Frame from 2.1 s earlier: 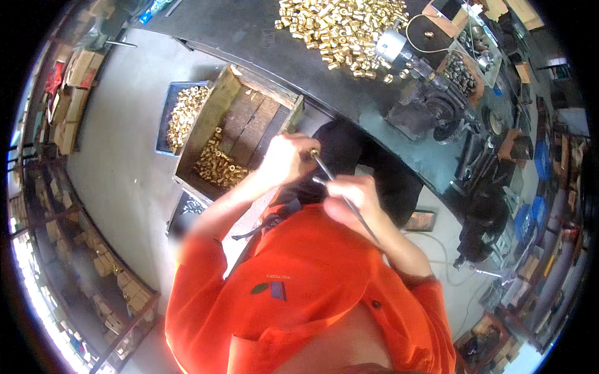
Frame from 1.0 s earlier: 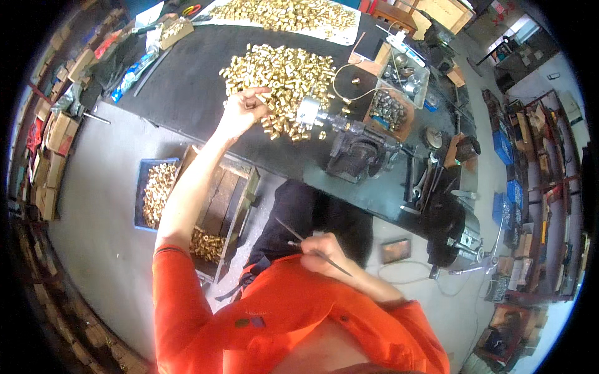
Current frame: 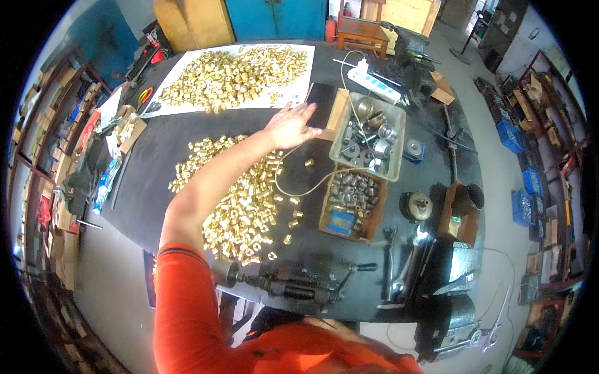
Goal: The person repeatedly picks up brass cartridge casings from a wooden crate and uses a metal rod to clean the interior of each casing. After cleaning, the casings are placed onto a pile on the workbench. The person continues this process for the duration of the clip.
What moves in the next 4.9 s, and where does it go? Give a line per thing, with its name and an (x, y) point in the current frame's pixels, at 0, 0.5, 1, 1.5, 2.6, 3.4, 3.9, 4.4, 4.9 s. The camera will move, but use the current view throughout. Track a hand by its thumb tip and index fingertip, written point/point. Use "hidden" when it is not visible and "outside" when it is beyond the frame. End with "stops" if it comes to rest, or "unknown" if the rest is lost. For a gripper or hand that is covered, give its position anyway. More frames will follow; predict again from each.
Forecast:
thin metal rod: hidden hidden hidden hidden (295, 322) (295, 346) (269, 366) (267, 352) (281, 348)
brass casing: hidden hidden hidden hidden hidden (207, 324) (237, 352) (251, 349) (257, 344)
left hand: (319, 133)/(311, 104) (317, 124)/(308, 95) (171, 255)/(167, 245) (219, 330)/(216, 329) (223, 335)/(218, 329) (211, 325)/(211, 325) (226, 346)/(240, 352) (248, 346)/(252, 350) (258, 347)/(261, 342)
right hand: (305, 322)/(313, 323) (311, 317)/(318, 320) (310, 316)/(317, 322) (299, 308)/(303, 316) (295, 329)/(303, 331) (289, 352)/(301, 354) outside/(279, 372) (267, 366)/(275, 364) (270, 354)/(281, 356)

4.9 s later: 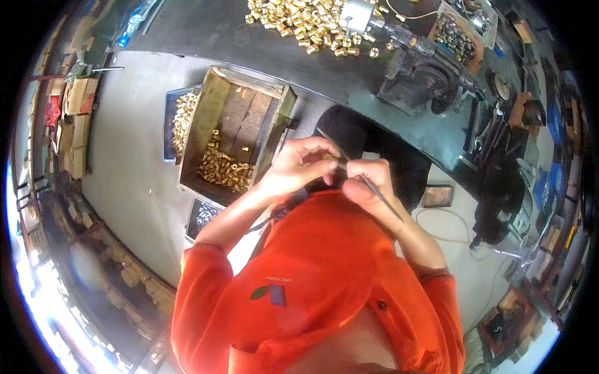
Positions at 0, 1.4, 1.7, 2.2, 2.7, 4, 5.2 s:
thin metal rod: (360, 175) (379, 190) (365, 191) (350, 190) (357, 196) (361, 203) (365, 186)
brass casing: (332, 163) (315, 69) hidden hidden hidden hidden hidden
brass casing: hidden hidden hidden hidden (250, 146) (298, 149) hidden
left hand: (335, 166)/(336, 161) (316, 73)/(315, 63) (310, 2)/outside (244, 155)/(247, 148) (250, 146)/(251, 145) (301, 155)/(302, 146) (374, 43)/outside
right hand: (342, 184)/(356, 188) (358, 199)/(383, 200) (355, 201)/(370, 203) (347, 206)/(362, 204) (341, 212)/(363, 205) (346, 224)/(374, 215) (360, 197)/(371, 199)

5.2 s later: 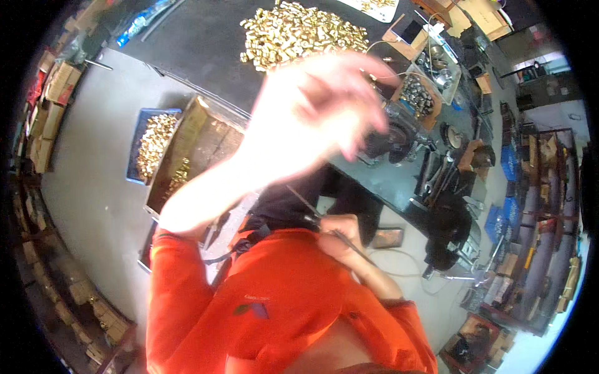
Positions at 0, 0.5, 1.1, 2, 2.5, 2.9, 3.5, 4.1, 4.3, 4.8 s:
thin metal rod: (328, 224) (327, 230) (321, 225) (320, 225) (311, 220) (322, 214) (324, 229) (332, 221) (335, 220) (319, 221)
brass casing: hidden hidden hidden (268, 200) (292, 212) (290, 199) (280, 182) (318, 76) hidden hidden
left hand: (368, 111)/(384, 75) (381, 354)/(395, 342) (209, 199)/(212, 189) (271, 208)/(271, 198) (290, 216)/(294, 208) (294, 206)/(297, 199) (277, 189)/(281, 178) (319, 81)/(320, 71) (310, 43)/(307, 32) (192, 188)/(194, 184)
right hand: (322, 233)/(333, 236) (318, 243)/(323, 245) (316, 244)/(327, 241) (302, 243)/(325, 235) (301, 237)/(317, 231) (310, 227)/(327, 227) (301, 242)/(323, 236) (318, 230)/(336, 232) (327, 230)/(340, 232) (309, 238)/(329, 235)

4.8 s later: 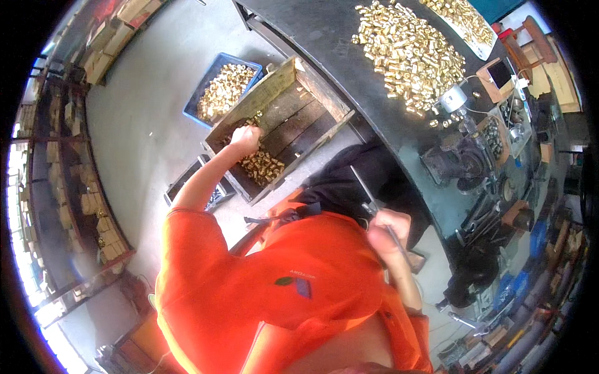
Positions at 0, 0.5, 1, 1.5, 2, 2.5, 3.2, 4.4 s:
thin metal rod: (381, 215) (379, 217) (388, 216) (388, 211) (381, 207) (390, 230) (395, 222) (384, 219)
brass casing: hidden (277, 134) (359, 184) (360, 179) (366, 186) (351, 162) (357, 143) hidden
left hand: (251, 144)/(254, 141) (279, 142)/(280, 134) (352, 175)/(362, 182) (357, 163)/(357, 191) (367, 189)/(363, 196) (348, 167)/(357, 157) (356, 148)/(356, 144) (258, 157)/(259, 151)
right hand: (367, 229)/(384, 232) (363, 232)/(382, 235) (370, 224)/(387, 226) (370, 216)/(386, 218) (364, 213)/(377, 217) (372, 245)/(388, 244) (375, 238)/(393, 242) (370, 232)/(385, 236)

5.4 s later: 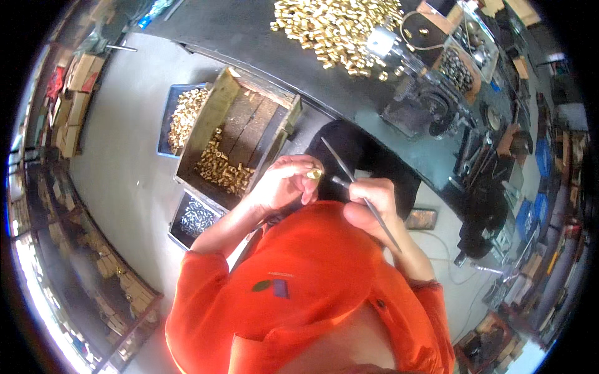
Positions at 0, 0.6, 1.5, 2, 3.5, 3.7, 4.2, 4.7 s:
thin metal rod: (361, 194) (350, 188) (348, 199) (375, 209) (359, 202) (363, 203) stops
brass casing: (314, 174) (332, 178) (325, 168) (313, 122) hidden hidden hidden hidden
left hand: (307, 163)/(319, 172) (330, 178)/(333, 179) (323, 171)/(325, 161) (314, 124)/(315, 118) (248, 164)/(240, 159) (247, 166)/(238, 160) (244, 174)/(237, 167) (242, 173)/(232, 167)
right hand: (342, 209)/(365, 204) (337, 203)/(353, 201) (326, 201)/(341, 196) (353, 220)/(378, 220) (352, 222)/(369, 217) (355, 221)/(371, 217) (354, 221)/(370, 217) (350, 219)/(367, 215)

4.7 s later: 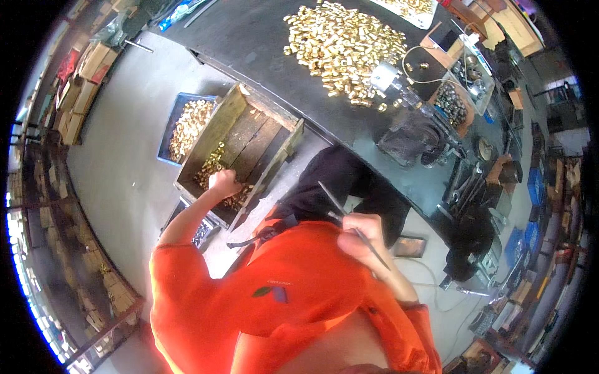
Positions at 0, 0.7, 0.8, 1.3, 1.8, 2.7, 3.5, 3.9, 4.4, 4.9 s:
thin metal rod: (355, 226) (351, 218) (349, 217) (353, 212) (358, 230) (364, 219) (355, 220) (353, 220) (349, 215) (349, 212)
brass casing: hidden (319, 197) (321, 200) (329, 196) (313, 177) hidden hidden hidden hidden hidden
brass casing: hidden hidden hidden hidden hidden hidden hidden (285, 169) (316, 195) (328, 199)
left hand: (240, 186)/(231, 179) (316, 183)/(317, 202) (321, 188)/(319, 204) (332, 202)/(335, 197) (311, 183)/(315, 174) (349, 44)/(349, 42) (238, 173)/(239, 167) (282, 173)/(285, 167) (313, 179)/(318, 199) (330, 200)/(333, 195)
right hand: (342, 237)/(358, 235) (337, 231)/(352, 228) (334, 230)/(349, 225) (337, 221)/(351, 222) (340, 246)/(361, 243) (351, 226)/(366, 230) (337, 231)/(360, 232) (335, 235)/(358, 231) (334, 227)/(352, 225) (331, 222)/(346, 220)

